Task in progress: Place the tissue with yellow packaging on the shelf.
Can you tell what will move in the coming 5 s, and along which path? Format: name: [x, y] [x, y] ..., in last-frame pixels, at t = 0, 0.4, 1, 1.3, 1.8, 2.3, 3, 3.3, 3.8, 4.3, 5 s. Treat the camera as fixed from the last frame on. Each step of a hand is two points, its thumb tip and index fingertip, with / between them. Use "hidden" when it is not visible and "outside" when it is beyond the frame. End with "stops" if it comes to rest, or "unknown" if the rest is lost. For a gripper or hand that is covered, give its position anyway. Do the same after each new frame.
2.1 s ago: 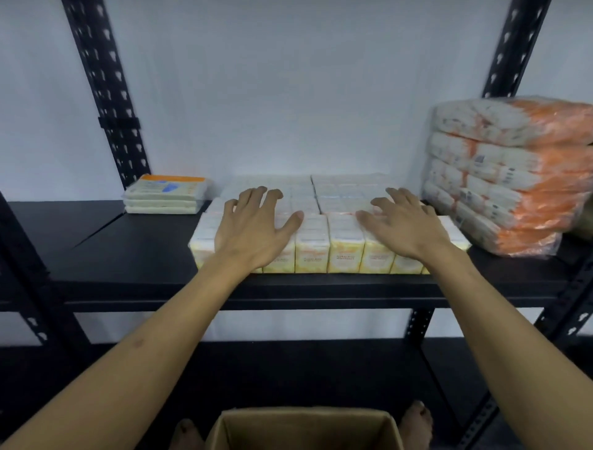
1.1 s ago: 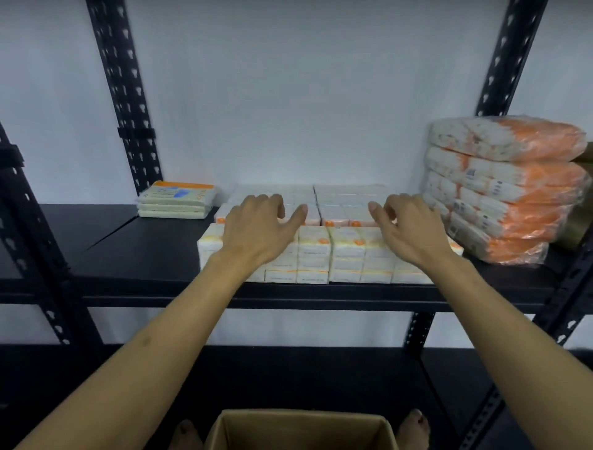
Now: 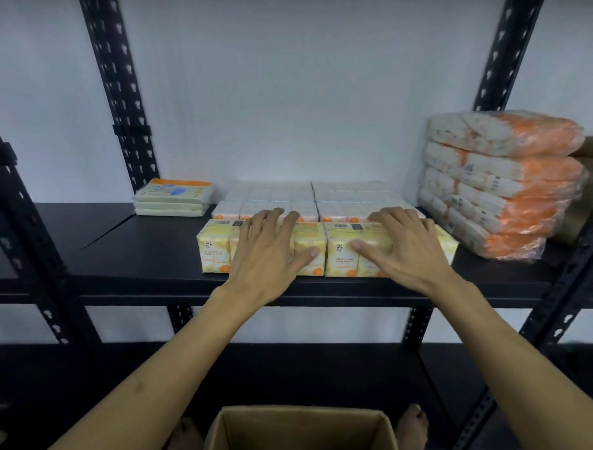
yellow tissue multipack: [262, 248] [254, 216] [303, 208] [300, 211] [263, 226] [266, 245] [266, 239] [265, 239] [262, 238] [259, 238] [324, 253]
yellow tissue multipack: [390, 249] [387, 229] [351, 215] [348, 214] [391, 229] [383, 245] stops
left hand: [312, 247]/[294, 217] [306, 197]/[286, 182] [317, 170]/[299, 132] [318, 194]/[308, 139] [253, 210]/[209, 179] [272, 242]/[244, 195] [296, 253]/[275, 216] [298, 251]/[278, 213] [307, 249]/[291, 209] [303, 246]/[288, 207] [583, 374]/[566, 323]
right hand: [355, 240]/[368, 221] [352, 211]/[358, 190] [344, 176]/[369, 127] [342, 178]/[350, 146] [430, 206]/[453, 197] [397, 243]/[419, 211] [358, 245]/[373, 217] [358, 246]/[374, 215] [329, 261]/[336, 209] [323, 252]/[332, 206] [582, 411]/outside

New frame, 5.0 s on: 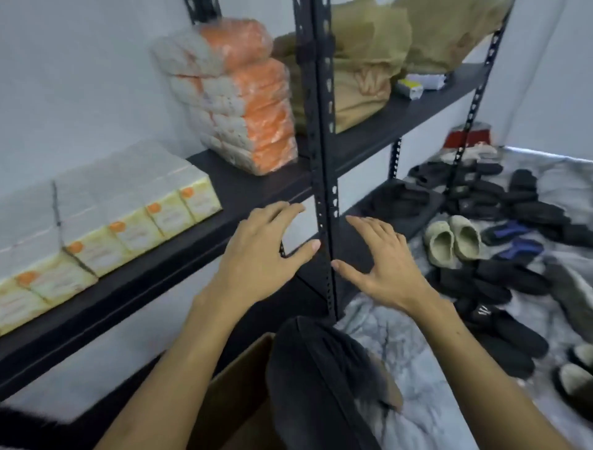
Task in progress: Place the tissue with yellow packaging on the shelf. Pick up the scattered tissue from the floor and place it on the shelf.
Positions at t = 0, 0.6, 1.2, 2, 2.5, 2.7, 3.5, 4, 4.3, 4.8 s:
blue pocket tissue pack: hidden outside outside outside outside outside [374, 352] [91, 383] outside outside
blue pocket tissue pack: hidden outside outside outside outside outside [406, 357] [130, 349] outside outside
left hand: [317, 239]/[304, 205] [531, 418]/[516, 381] outside outside outside outside [379, 352]/[369, 344] [102, 376]/[91, 362] outside outside
right hand: [335, 260]/[348, 216] [549, 449]/[579, 438] outside outside outside outside [403, 348]/[396, 343] [140, 336]/[147, 310] outside outside

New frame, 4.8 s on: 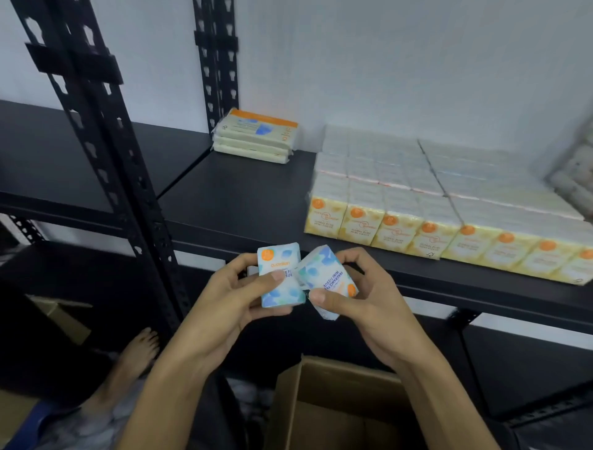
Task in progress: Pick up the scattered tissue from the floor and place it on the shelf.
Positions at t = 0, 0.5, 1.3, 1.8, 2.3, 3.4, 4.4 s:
blue pocket tissue pack: [281, 276] [273, 229] [292, 210] [293, 208] [291, 207] [307, 225] [307, 225]
blue pocket tissue pack: [326, 281] [332, 211] [296, 175] [296, 182] [296, 179] [319, 202] [319, 202]
left hand: [281, 277]/[283, 263] [274, 227]/[273, 212] [297, 201]/[282, 191] [297, 198]/[287, 181] [296, 197]/[288, 183] [373, 325]/[352, 270] outside
right hand: [314, 297]/[323, 268] [335, 221]/[347, 193] [294, 169]/[297, 166] [293, 184]/[294, 175] [292, 178]/[289, 170] [497, 338]/[506, 283] outside

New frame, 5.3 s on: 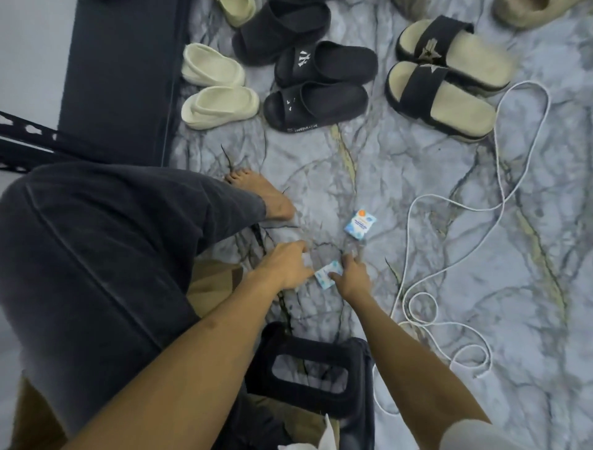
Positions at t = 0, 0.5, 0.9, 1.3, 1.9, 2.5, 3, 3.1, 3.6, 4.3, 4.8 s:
blue pocket tissue pack: [328, 275] [319, 250] [303, 237] [301, 231] [220, 211] outside outside outside hidden outside outside
blue pocket tissue pack: [360, 224] [360, 224] [360, 224] [358, 223] [274, 204] outside outside outside hidden hidden outside
left hand: [313, 267]/[305, 247] [315, 250]/[301, 226] [301, 240]/[291, 234] [297, 236]/[283, 220] [220, 225]/[209, 209] outside outside outside unknown
right hand: [330, 275]/[345, 262] [325, 247]/[331, 246] [331, 222]/[339, 222] [351, 220]/[367, 218] [258, 201]/[266, 196] outside outside outside unknown

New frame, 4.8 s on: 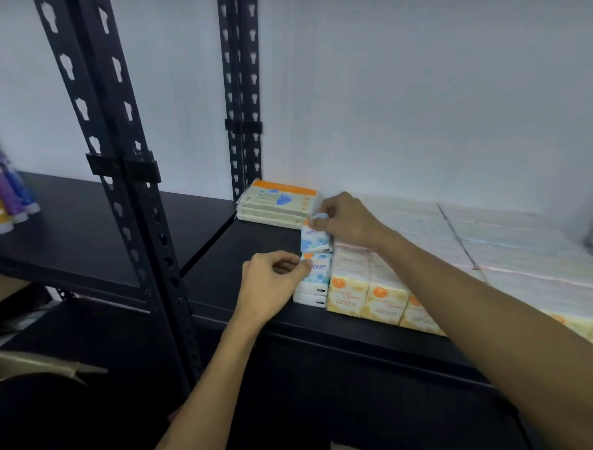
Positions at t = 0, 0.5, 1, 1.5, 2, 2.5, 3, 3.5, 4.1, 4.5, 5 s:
left hand: [310, 260]/[304, 265] [310, 261]/[303, 254] [310, 262]/[308, 257] [298, 258]/[304, 255] [295, 247]/[299, 248] [488, 249]/[475, 234] outside outside outside outside outside
right hand: [306, 223]/[319, 226] [317, 234]/[317, 232] [311, 235]/[318, 235] [318, 263]/[319, 247] [362, 249]/[361, 232] outside outside outside outside outside outside

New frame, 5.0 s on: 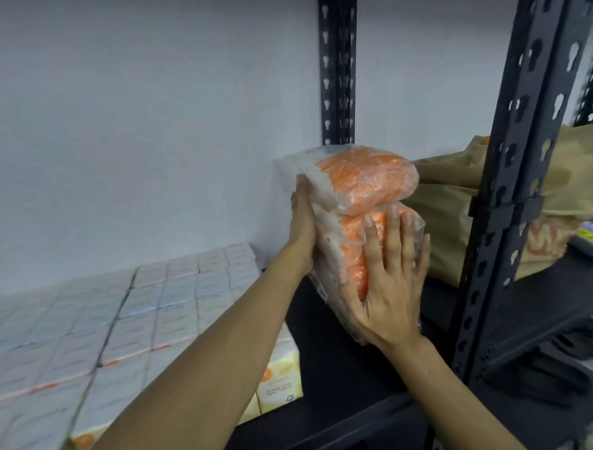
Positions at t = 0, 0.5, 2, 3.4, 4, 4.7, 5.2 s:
left hand: [310, 182]/[318, 195] [308, 177]/[319, 193] outside/[43, 363] outside/[40, 342] [78, 328]/[77, 302] [93, 304]/[85, 287] [54, 320]/[59, 298]
right hand: [343, 263]/[374, 213] [349, 255]/[376, 208] outside/[120, 346] [49, 437]/[122, 341] [145, 311]/[178, 278] [133, 300]/[159, 272] [233, 244]/[248, 257]

